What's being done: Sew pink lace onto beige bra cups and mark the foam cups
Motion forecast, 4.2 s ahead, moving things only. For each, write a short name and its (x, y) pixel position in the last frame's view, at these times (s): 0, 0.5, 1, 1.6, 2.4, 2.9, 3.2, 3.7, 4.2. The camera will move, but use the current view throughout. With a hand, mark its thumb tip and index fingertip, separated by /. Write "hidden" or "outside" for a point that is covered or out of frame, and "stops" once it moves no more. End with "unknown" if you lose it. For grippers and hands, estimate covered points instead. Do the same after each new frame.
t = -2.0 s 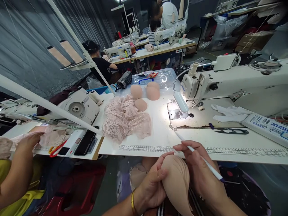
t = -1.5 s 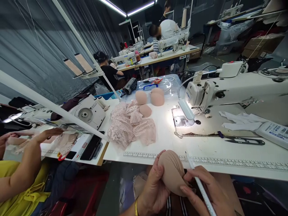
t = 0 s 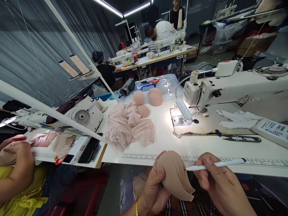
stack of beige foam cups: (175, 175) (175, 174) (174, 175) (179, 184) (166, 160) (168, 162) stops
white marking pen: (216, 164) (213, 166) (214, 167) (214, 167) (217, 174) (205, 152) (208, 154) (211, 155) (208, 159)
left hand: (163, 169)/(165, 154) (163, 169)/(167, 154) (164, 171)/(167, 154) (171, 184)/(166, 152) (157, 163)/(164, 145) (163, 168)/(167, 151) (164, 167)/(169, 153) stops
right hand: (205, 156)/(198, 170) (199, 159)/(195, 172) (198, 161)/(192, 172) (198, 161)/(189, 156) (191, 164)/(190, 158) (198, 150)/(194, 158) (198, 151)/(195, 161) (198, 154)/(195, 165) (195, 156)/(192, 169)

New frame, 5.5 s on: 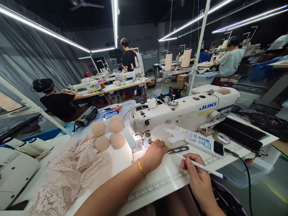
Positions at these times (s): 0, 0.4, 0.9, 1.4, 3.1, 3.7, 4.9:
white marking pen: (200, 166) (195, 177) (168, 153) hidden hidden (174, 136) (174, 136)
purple pen cap: hidden (167, 156) (161, 151) hidden hidden hidden hidden
black thread snips: (179, 149) (179, 149) (179, 149) hidden hidden (177, 151) (176, 157)
pink lace piece: (100, 171) (100, 171) (100, 171) (100, 171) (110, 202) (116, 193) (137, 176)
left hand: (172, 155)/(172, 154) (169, 153)/(165, 153) (159, 153)/(156, 149) (110, 213)/(114, 209) outside/(122, 199) (105, 197)/(119, 185) (130, 180)/(130, 183)
right hand: (188, 158)/(184, 160) (181, 168)/(177, 165) (175, 148)/(169, 152) (180, 135)/(177, 138) (129, 209)/(119, 211) (167, 156)/(169, 156) (143, 178)/(142, 170)

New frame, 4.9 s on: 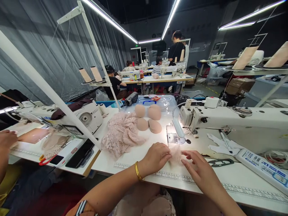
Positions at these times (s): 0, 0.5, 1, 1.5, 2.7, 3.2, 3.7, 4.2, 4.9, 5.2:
pink lace piece: (176, 157) (163, 170) (166, 175) (167, 167) (177, 188) (165, 143) (164, 140) (175, 143) (177, 142) (177, 141)
beige foam cup: (142, 124) (142, 124) (142, 124) (143, 125) (163, 186) (170, 168) (174, 157) (177, 148) stops
left hand: (171, 156)/(170, 158) (155, 160)/(152, 158) (168, 158)/(158, 156) (148, 118)/(147, 117) (174, 178)/(168, 169) (165, 169)/(174, 165) unknown
right hand: (183, 160)/(181, 155) (173, 157)/(171, 152) (177, 153)/(177, 159) (174, 146)/(174, 153) (178, 170)/(174, 174) (175, 153)/(170, 155) (178, 154)/(172, 154) (185, 148)/(177, 149) (186, 150)/(180, 152) (188, 149)/(180, 151)

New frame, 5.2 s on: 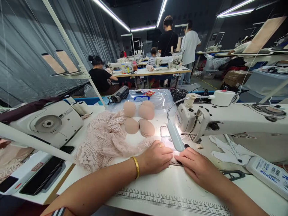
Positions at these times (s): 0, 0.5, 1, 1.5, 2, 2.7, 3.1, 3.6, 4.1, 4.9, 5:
pink lace piece: (174, 154) (174, 151) (174, 149) (168, 146) (151, 172) (171, 187) (173, 191) (176, 191) outside (182, 178) (182, 178)
beige foam cup: (176, 154) hidden hidden hidden (158, 175) (173, 189) (172, 192) (174, 190) (187, 205) (179, 161) (179, 161)
left hand: (170, 160)/(169, 160) (172, 150)/(167, 152) (170, 148)/(167, 150) (162, 149)/(166, 144) (146, 182)/(153, 178) (159, 180)/(163, 167) (160, 171)/(161, 167) (167, 173)/(168, 166) outside (169, 173)/(165, 171) (169, 172)/(165, 171)
right hand: (186, 161)/(177, 163) (186, 153)/(180, 156) (186, 154)/(183, 160) (178, 154)/(174, 152) (171, 185)/(171, 169) (188, 178)/(183, 164) (181, 189)/(184, 160) (184, 189)/(188, 160) unknown

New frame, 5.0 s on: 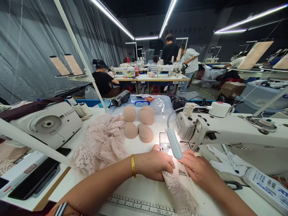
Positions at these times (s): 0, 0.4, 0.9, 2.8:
pink lace piece: (180, 187) (180, 186) (179, 175) (178, 161)
beige foam cup: (177, 169) (177, 169) (177, 163) (175, 156)
left hand: (168, 180)/(163, 179) (168, 178)/(164, 179) (166, 167)/(160, 168) (167, 161)/(166, 161)
right hand: (185, 161)/(178, 166) (189, 161)/(180, 166) (188, 163)/(181, 166) (191, 158)/(183, 154)

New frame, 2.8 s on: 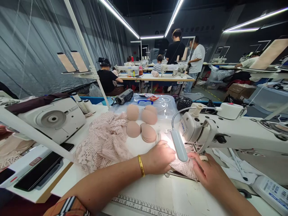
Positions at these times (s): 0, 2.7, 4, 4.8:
pink lace piece: (181, 163) (180, 159) (168, 141) (168, 141)
beige foam cup: (178, 157) (180, 162) (169, 141) (169, 141)
pink lace piece: (120, 149) (120, 149) (120, 149) (150, 193)
left hand: (169, 162)/(168, 162) (165, 156)/(167, 159) (165, 173)/(166, 174) (152, 188)/(139, 188)
right hand: (196, 161)/(187, 156) (195, 161)/(187, 156) (190, 165)/(184, 167) (156, 191)/(156, 193)

